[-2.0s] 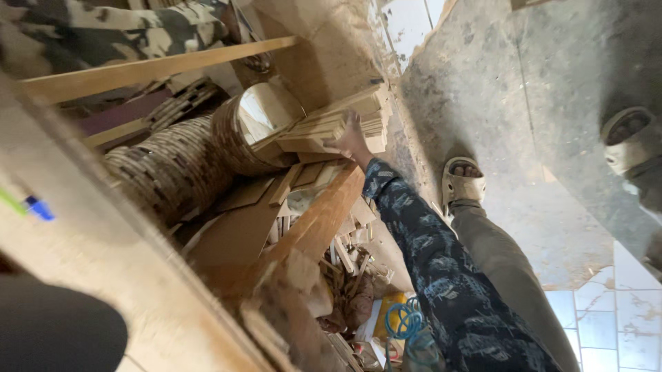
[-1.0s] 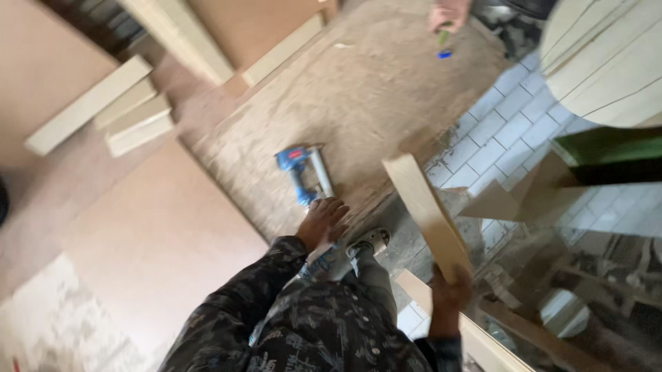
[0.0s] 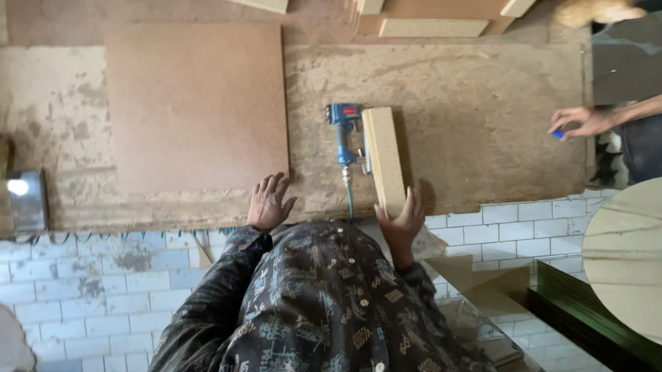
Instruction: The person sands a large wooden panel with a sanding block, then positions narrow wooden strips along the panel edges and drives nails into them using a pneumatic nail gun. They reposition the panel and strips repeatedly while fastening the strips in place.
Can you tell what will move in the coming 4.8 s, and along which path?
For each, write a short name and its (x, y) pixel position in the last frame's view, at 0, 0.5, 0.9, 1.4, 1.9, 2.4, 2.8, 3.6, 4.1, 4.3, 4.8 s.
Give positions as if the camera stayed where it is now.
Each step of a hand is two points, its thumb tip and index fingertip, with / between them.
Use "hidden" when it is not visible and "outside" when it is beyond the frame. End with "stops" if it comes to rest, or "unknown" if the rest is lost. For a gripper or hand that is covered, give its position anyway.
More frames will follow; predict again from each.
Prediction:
square brown wooden panel: (197, 107) (197, 107) (197, 107) (205, 102) (208, 106) (199, 125) (202, 124) (206, 116) stops
blue pneumatic nail gun: (345, 130) (345, 130) (345, 130) (345, 130) (345, 130) (345, 130) (345, 130) (356, 127) (225, 188) (238, 187) (276, 180)
narrow wooden strip: hidden (407, 152) (291, 149) (202, 191) (209, 195) (209, 195) hidden hidden hidden hidden hidden
left hand: (294, 198)/(288, 178) (215, 202)/(202, 185) (180, 193)/(163, 176) (166, 168)/(140, 148) (147, 165)/(131, 148) (162, 202)/(141, 186) (165, 199)/(145, 189) (213, 197)/(206, 166) stops
right hand: (380, 207)/(410, 192) (416, 185)/(407, 177) (311, 195)/(309, 183) (249, 204)/(249, 177) (293, 181)/(305, 162) (279, 198)/(289, 180) (285, 194)/(293, 181) (355, 148)/(376, 130) (243, 207)/(247, 192) (253, 206)/(266, 192) (288, 202)/(302, 188)

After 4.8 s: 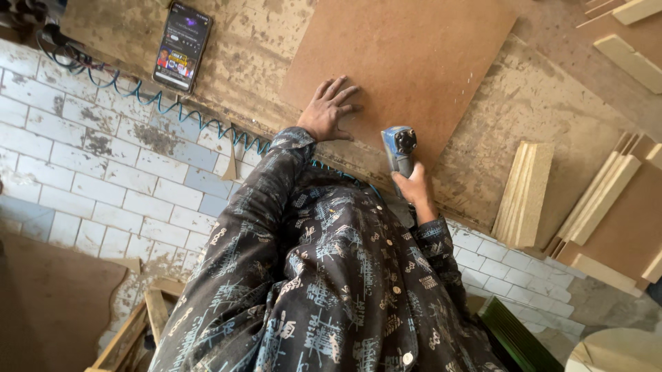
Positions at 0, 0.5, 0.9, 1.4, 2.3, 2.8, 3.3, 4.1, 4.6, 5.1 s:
square brown wooden panel: (400, 60) (391, 52) (361, 47) (390, 20) (397, 43) (397, 43) (394, 46) (392, 50) (401, 32) (401, 32)
blue pneumatic nail gun: (400, 150) (477, 150) (478, 150) (478, 150) (478, 150) (478, 150) (478, 150) (478, 150) (479, 145) (398, 133)
narrow wooden strip: hidden hidden hidden (526, 181) (348, 122) (353, 138) (360, 127) hidden hidden hidden
left hand: (349, 142)/(361, 108) (313, 52)/(296, 54) (269, 113)/(278, 128) (390, 140)/(386, 148) (297, 121)/(289, 108) (310, 133)/(302, 116) (315, 106)/(298, 66) (306, 102)/(299, 74) (343, 125)/(348, 85) (357, 124)/(368, 90)
right hand: (395, 173)/(409, 166) (427, 163)/(455, 154) (447, 164)/(474, 156) (521, 203)/(517, 208) (370, 142)/(382, 125) (389, 168)/(398, 153) (397, 150)/(427, 135) (405, 150)/(429, 138) (448, 148)/(486, 147) (385, 147)/(389, 146)

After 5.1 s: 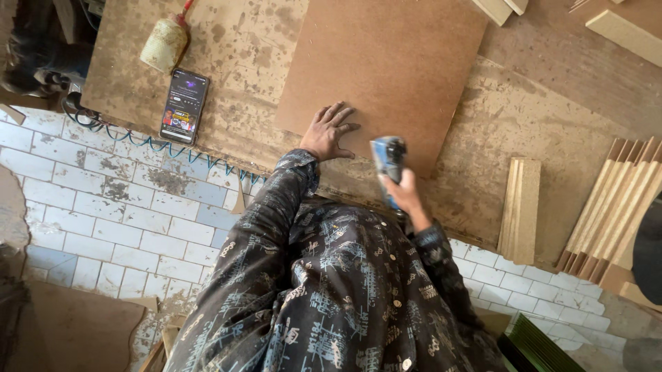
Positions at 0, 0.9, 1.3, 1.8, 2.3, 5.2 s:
square brown wooden panel: (383, 70) (383, 70) (377, 69) (377, 80) (556, 128) hidden
blue pneumatic nail gun: (389, 163) (403, 162) (461, 163) (464, 168) stops
left hand: (350, 158)/(358, 125) (353, 158)/(360, 125) (302, 102)/(274, 79) (277, 86)/(276, 74) (447, 99)/(445, 93) outside
right hand: (380, 176)/(385, 175) (397, 173)/(408, 176) (432, 165)/(457, 160) (397, 156)/(381, 146) (545, 162)/(537, 163) (394, 150)/(401, 146)

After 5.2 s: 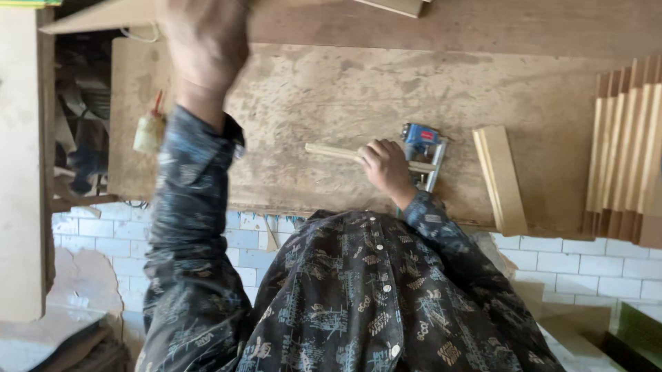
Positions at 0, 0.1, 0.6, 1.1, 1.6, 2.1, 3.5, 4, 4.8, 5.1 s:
square brown wooden panel: (129, 12) (262, 33) (270, 59) (307, 88) (321, 97) (327, 99) (334, 105) (335, 97) stops
blue pneumatic nail gun: (422, 151) (422, 151) (422, 151) (422, 151) (422, 151) (422, 151) (422, 151) (443, 141) (336, 167) (351, 169)
narrow wooden strip: (367, 158) (344, 155) (334, 153) (346, 157) (324, 170) (324, 170) hidden hidden hidden hidden
left hand: (217, 19)/(241, 8) (253, 54)/(262, 51) (272, 79)/(266, 76) (326, 153)/(330, 141) (282, 166)/(257, 136) (285, 161)/(275, 140) (284, 161)/(278, 148) (322, 180)/(324, 163) stops
right hand: (356, 156)/(361, 151) (339, 167)/(341, 159) (354, 165)/(356, 143) (358, 156)/(361, 149) (389, 185)/(412, 155) (378, 187)/(401, 157) (384, 181)/(401, 176) (428, 161)/(453, 147) (351, 187)/(358, 183) (365, 189)/(371, 186)

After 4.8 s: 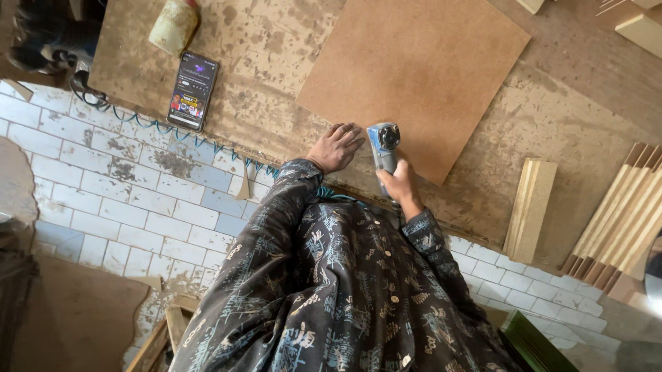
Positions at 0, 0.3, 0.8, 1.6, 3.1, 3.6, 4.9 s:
square brown wooden panel: (416, 70) (416, 70) (416, 70) (340, 50) (374, 53) (376, 53) (372, 75)
blue pneumatic nail gun: (384, 148) (398, 156) (433, 159) (487, 174) stops
left hand: (352, 152)/(363, 138) (354, 152)/(363, 137) (352, 144)/(358, 133) (268, 123)/(269, 136) (283, 129)/(266, 116) (277, 96)/(264, 87) (295, 143)/(269, 120)
right hand: (378, 170)/(385, 167) (395, 177)/(399, 175) (418, 175)/(434, 164) (443, 170)/(465, 157) (388, 186)/(410, 162) (408, 166)/(434, 151) (402, 167)/(419, 161)

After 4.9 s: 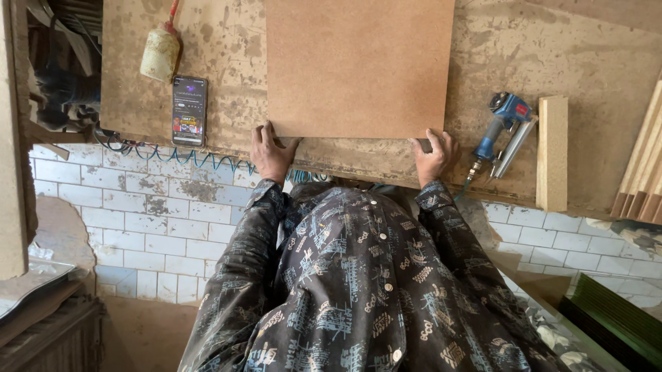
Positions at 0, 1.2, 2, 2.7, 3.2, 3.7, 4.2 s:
square brown wooden panel: (359, 54) (362, 44) (362, 44) (345, 45) (343, 46) (369, 36) (378, 46)
blue pneumatic nail gun: (503, 126) (368, 137) (400, 138) (500, 121) stops
narrow wooden strip: hidden hidden hidden hidden hidden (480, 147) (363, 142)
left hand: (299, 140)/(269, 122) (347, 159)/(342, 134) (347, 159)/(343, 134) (264, 84)/(264, 106) (355, 136)/(357, 150) (362, 129)/(368, 133) (299, 123)/(293, 117)
right hand: (412, 141)/(428, 131) (367, 153)/(374, 157) (395, 149)/(402, 151) (405, 140)/(431, 120) (524, 161)/(560, 153) (498, 161)/(501, 157) (382, 162)/(393, 137)

